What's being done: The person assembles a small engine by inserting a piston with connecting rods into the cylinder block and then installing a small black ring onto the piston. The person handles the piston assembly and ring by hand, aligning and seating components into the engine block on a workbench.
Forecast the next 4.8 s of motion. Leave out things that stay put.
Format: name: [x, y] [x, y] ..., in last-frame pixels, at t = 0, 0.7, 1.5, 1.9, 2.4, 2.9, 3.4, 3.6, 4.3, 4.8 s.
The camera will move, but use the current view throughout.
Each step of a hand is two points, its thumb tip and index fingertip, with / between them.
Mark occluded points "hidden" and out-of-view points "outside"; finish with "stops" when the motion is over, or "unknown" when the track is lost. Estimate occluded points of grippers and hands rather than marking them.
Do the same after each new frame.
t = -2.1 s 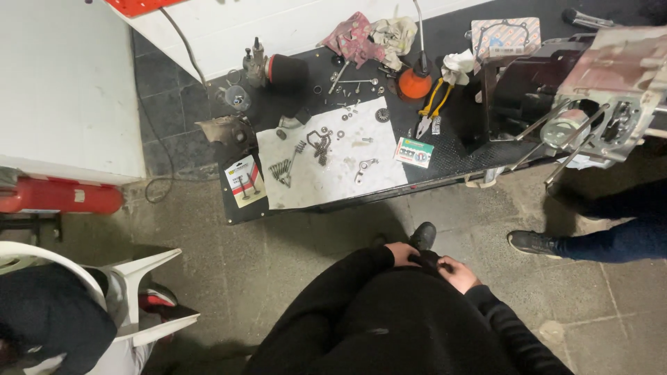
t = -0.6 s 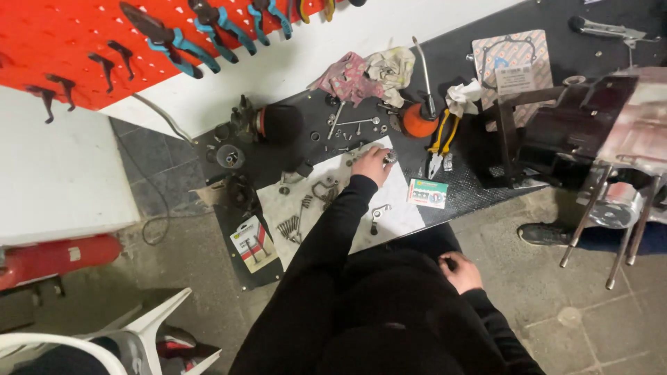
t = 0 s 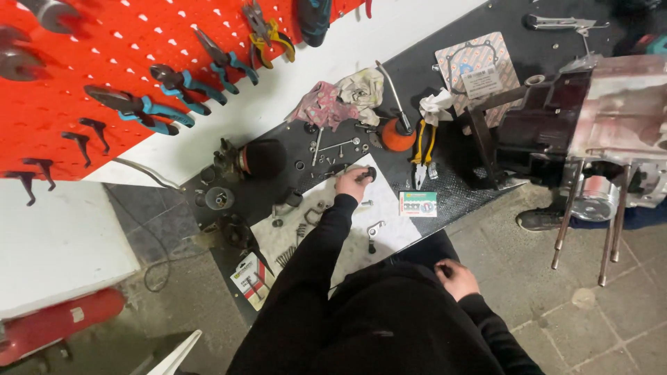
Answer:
small black ring-shaped roller: [370, 174] [367, 188] [432, 210] [417, 204] [431, 205] [435, 207] [434, 206] [430, 204] [435, 208] [437, 210]
short dark metal pin: hidden hidden [440, 212] [459, 207] [409, 208] [413, 209] [410, 207] [407, 207] [411, 207] [415, 209]
left hand: [371, 178]/[369, 170] [358, 190]/[368, 185] [418, 206]/[427, 215] [409, 205]/[415, 203] [424, 212]/[430, 207] [432, 213]/[433, 207] [424, 208]/[429, 205] [425, 209]/[428, 206] [427, 210]/[428, 207] [432, 214]/[435, 213]
right hand: [437, 267]/[438, 263] [437, 267]/[439, 263] [434, 217]/[438, 203] [457, 212]/[460, 204] [450, 212]/[455, 204] [447, 219]/[452, 208] [448, 218]/[455, 210] [448, 218]/[456, 211] [454, 228]/[464, 221] [452, 224]/[459, 216]

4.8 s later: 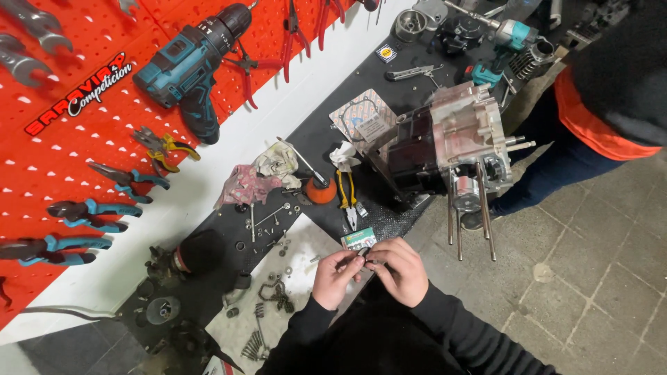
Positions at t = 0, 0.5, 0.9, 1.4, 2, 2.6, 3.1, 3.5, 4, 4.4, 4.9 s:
right hand: [371, 265]/[372, 256] [381, 273]/[388, 264] [378, 268]/[379, 257] [373, 280]/[376, 269] [369, 281]/[372, 273] [369, 273]/[368, 263] [369, 268]/[371, 261] [367, 270]/[367, 263] [364, 264]/[366, 258] stops

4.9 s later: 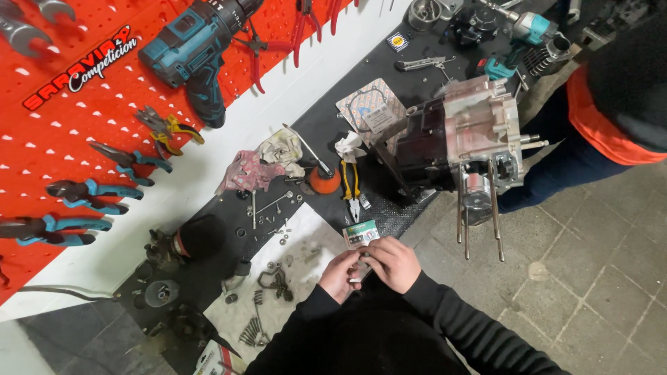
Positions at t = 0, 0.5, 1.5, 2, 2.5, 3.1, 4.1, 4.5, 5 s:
small black ring-shaped roller: [363, 253] [364, 248] [363, 250] [368, 254] [369, 250] [528, 177] [519, 168] hidden hidden
short dark metal pin: hidden hidden [344, 256] [348, 260] [351, 257] [322, 253] stops
left hand: [355, 255]/[360, 255] [359, 253]/[363, 251] [359, 256]/[361, 253] [363, 257]/[364, 253] [364, 255]/[369, 247] [327, 254]/[323, 247] stops
right hand: [366, 261]/[364, 250] [368, 258]/[370, 250] [366, 267]/[370, 260] [368, 267]/[374, 260] [373, 266]/[374, 256] [515, 165]/[521, 166] [508, 156]/[514, 165] [509, 156]/[514, 164] [511, 151]/[515, 159]

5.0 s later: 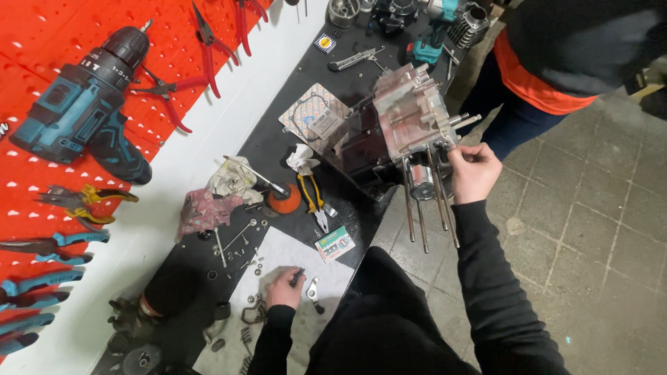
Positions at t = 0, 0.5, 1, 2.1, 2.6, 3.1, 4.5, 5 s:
right hand: [454, 146]/[459, 153] [456, 152]/[463, 159] [453, 145]/[461, 153] [450, 149]/[460, 157] [450, 149]/[460, 157] [491, 172]/[485, 171] [458, 151]/[467, 155] [454, 152]/[462, 162]

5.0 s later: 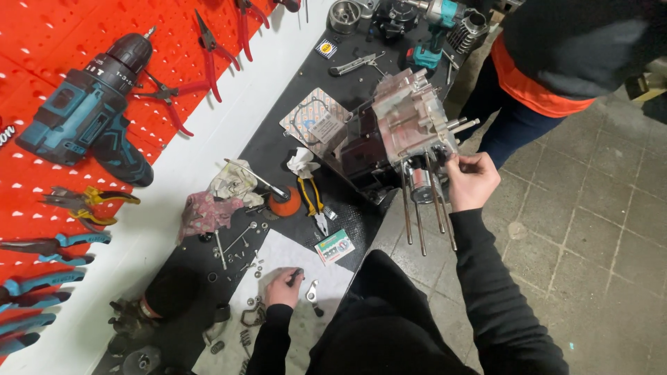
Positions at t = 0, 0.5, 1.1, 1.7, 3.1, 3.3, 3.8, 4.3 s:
right hand: [453, 154]/[461, 164] [453, 158]/[460, 167] [482, 193]/[475, 192] [455, 155]/[460, 161] [457, 162]/[461, 171] [454, 156]/[459, 165] stops

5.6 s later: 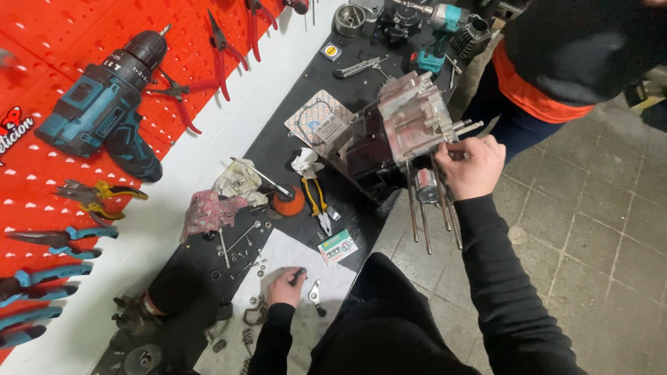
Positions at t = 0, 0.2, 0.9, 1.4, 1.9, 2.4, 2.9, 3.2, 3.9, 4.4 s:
short dark metal pin: [297, 276] [298, 276] [298, 276] [299, 275] [298, 276] [297, 277] [296, 276] [296, 277] [307, 246] [404, 157]
left hand: [305, 274]/[298, 269] [304, 275]/[297, 269] [305, 274]/[299, 269] [306, 275]/[299, 270] [305, 275]/[298, 270] [305, 275]/[298, 269] [304, 275]/[298, 270] [304, 274]/[298, 269] [317, 240]/[312, 234] [419, 159]/[408, 157]
right hand: [444, 147]/[455, 154] [450, 144]/[460, 151] [450, 146]/[459, 152] [447, 149]/[460, 155] [448, 147]/[460, 156] [440, 148]/[451, 154] [437, 148]/[449, 150] [437, 152]/[448, 153] [427, 273]/[431, 275] [400, 303]/[412, 306]

